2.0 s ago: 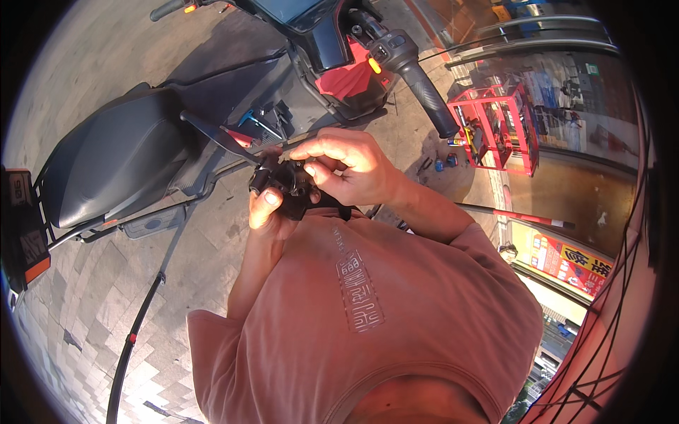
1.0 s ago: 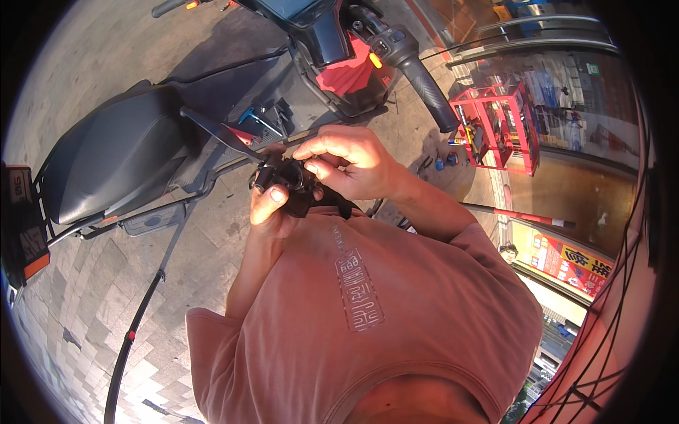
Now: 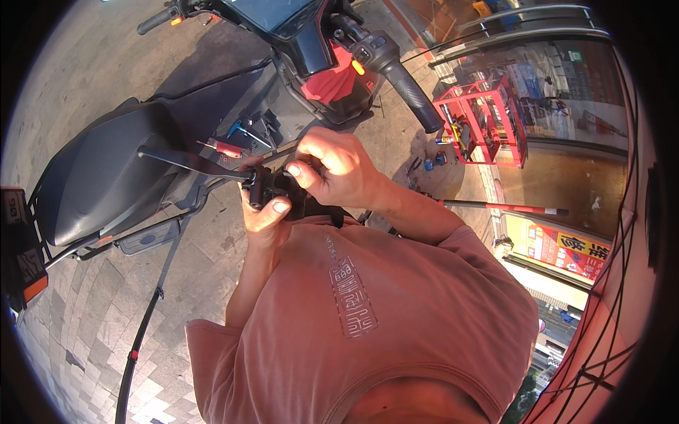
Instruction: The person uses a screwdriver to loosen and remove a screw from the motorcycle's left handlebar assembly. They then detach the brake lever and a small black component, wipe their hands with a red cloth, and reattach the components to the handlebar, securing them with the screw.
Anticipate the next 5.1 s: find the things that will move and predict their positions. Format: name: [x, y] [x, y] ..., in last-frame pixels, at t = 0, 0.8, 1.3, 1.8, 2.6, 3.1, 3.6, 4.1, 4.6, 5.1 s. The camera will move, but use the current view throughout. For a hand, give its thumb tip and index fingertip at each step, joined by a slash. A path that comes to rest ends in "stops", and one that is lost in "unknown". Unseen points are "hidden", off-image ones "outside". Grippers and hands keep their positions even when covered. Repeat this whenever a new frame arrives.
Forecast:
small black handlebar clamp: hidden hidden hidden hidden hidden hidden hidden hidden [315, 189] [320, 161]
left hand: [284, 201]/[258, 154] [286, 202]/[268, 157] [285, 201]/[272, 156] [285, 199]/[270, 153] [284, 197]/[269, 150] [287, 195]/[270, 147] [283, 196]/[269, 148] [283, 195]/[267, 149] [281, 193]/[273, 147] [295, 183]/[272, 151]
right hand: [289, 165]/[306, 161] [296, 172]/[310, 165] [300, 171]/[312, 165] [295, 169]/[311, 163] [298, 164]/[312, 159] [298, 167]/[312, 156] [301, 167]/[308, 153] [302, 162]/[307, 156] [313, 154]/[307, 153] [315, 140]/[302, 156]

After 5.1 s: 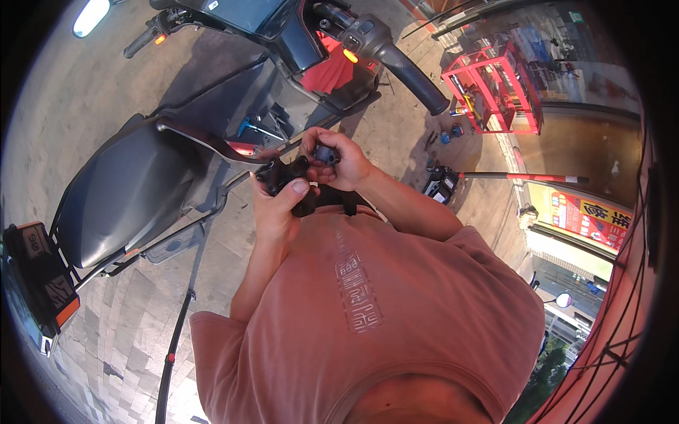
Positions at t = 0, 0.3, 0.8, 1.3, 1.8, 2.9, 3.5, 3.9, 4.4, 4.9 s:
black brake lever assembly with open reservoir: [273, 174] [262, 181] [294, 182] [415, 39] [368, 11] [375, 23] [373, 28] [381, 25] [374, 27] [373, 21]
small black handlebar clamp: [327, 155] [341, 164] hidden hidden hidden hidden hidden hidden hidden hidden
left hand: [303, 182]/[278, 152] [277, 199]/[276, 158] [283, 254]/[297, 186] outside outside [349, 5]/outside outside outside [319, 35]/[336, 4] [318, 33]/outside
right hand: [320, 134]/[309, 152] [324, 142]/[318, 151] [379, 164]/[386, 143] [482, 110]/[492, 106] [430, 55]/[437, 54] [424, 65]/[429, 59] [426, 62]/[428, 57] [434, 66]/[434, 60] stops

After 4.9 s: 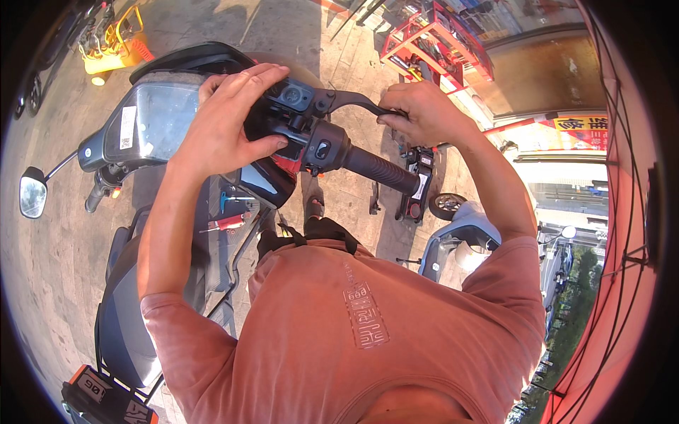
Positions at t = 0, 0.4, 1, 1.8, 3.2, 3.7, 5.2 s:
black brake lever assembly with open reservoir: [316, 101] [313, 104] [315, 104] [311, 108] [318, 95] [406, 130] [346, 231]
left hand: [268, 141]/[279, 71] [270, 143]/[281, 76] [269, 146]/[271, 70] [254, 140]/[285, 74] [267, 141]/[277, 60] [276, 216]/[276, 214] [355, 234]/[345, 233]
right hand: [385, 120]/[389, 111] [385, 123]/[392, 114] [376, 125]/[386, 117] [375, 131]/[387, 122] [372, 120]/[388, 117] [416, 166]/[421, 173] [372, 206]/[374, 206]

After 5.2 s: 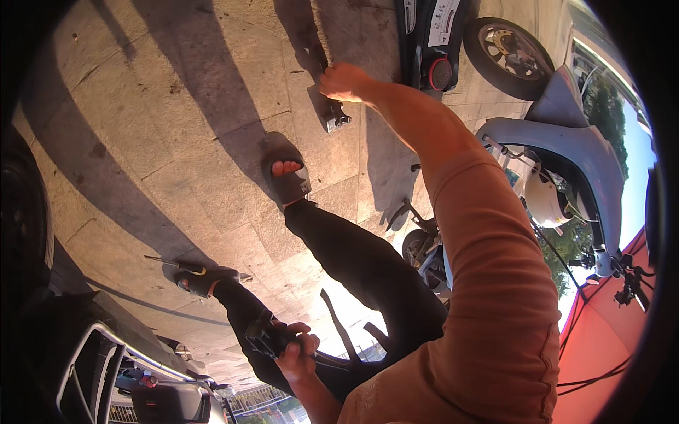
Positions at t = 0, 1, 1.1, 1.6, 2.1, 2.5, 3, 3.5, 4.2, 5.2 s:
black brake lever assembly with open reservoir: [273, 337] outside outside hidden hidden hidden hidden hidden hidden hidden
left hand: [295, 348]/[275, 321] outside outside unknown

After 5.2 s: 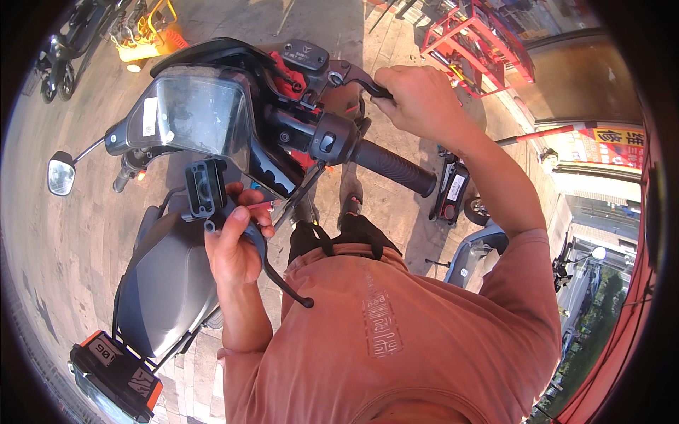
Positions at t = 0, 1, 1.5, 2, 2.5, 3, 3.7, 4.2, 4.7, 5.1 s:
black brake lever assembly with open reservoir: [219, 205] [357, 229] [345, 224] [379, 205] [444, 202] [429, 91] [325, 95] [327, 96] [328, 95] [332, 95]
black brake lever assembly with capped reservoir: [326, 67] [387, 196] [382, 201] [391, 194] stops
left hand: [242, 208]/[237, 182] [368, 238]/[354, 227] [353, 231]/[344, 225] [386, 213]/[381, 203] [458, 213]/[447, 187] [294, 244]/[266, 237] [278, 152]/[277, 63] [297, 122]/[296, 68] [308, 82]/[305, 71] [306, 83]/[306, 75]
right hand: [381, 98]/[388, 88] [383, 211]/[386, 214] [377, 211]/[380, 213] [390, 221]/[386, 222] [451, 228]/[452, 227] [462, 135]/[465, 135] [391, 111]/[399, 111] [391, 114]/[395, 108] [391, 110]/[388, 105] [394, 112]/[394, 105]

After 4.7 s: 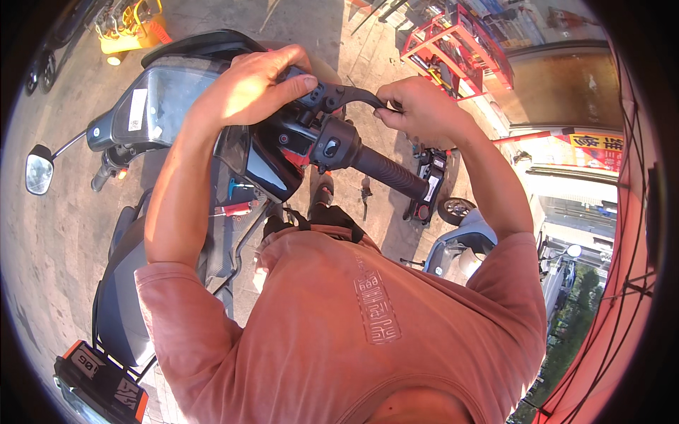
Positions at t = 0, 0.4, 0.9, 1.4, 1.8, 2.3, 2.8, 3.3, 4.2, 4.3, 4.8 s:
black brake lever assembly with open reservoir: [325, 96] [329, 97] [327, 96] [330, 93] [357, 84] [378, 69] [400, 54] [421, 41] [402, 131] stops
left hand: [309, 82]/[305, 71] [306, 83]/[305, 75] [308, 86]/[304, 79] [307, 80]/[305, 67] [208, 213]/[208, 212] [281, 182]/[280, 183] [261, 183]/[258, 184] [351, 189]/[353, 187] [408, 135]/[423, 138] [408, 136]/[424, 138] [410, 139]/[426, 144]
right hand: [384, 115]/[381, 109] [387, 116]/[386, 110] [383, 118]/[383, 111] [375, 107]/[385, 102] [395, 105]/[402, 104] [426, 87]/[424, 86] [426, 85]/[422, 85] [421, 89]/[420, 100] [430, 154]/[421, 151] [430, 155]/[421, 151] [438, 161]/[431, 151]

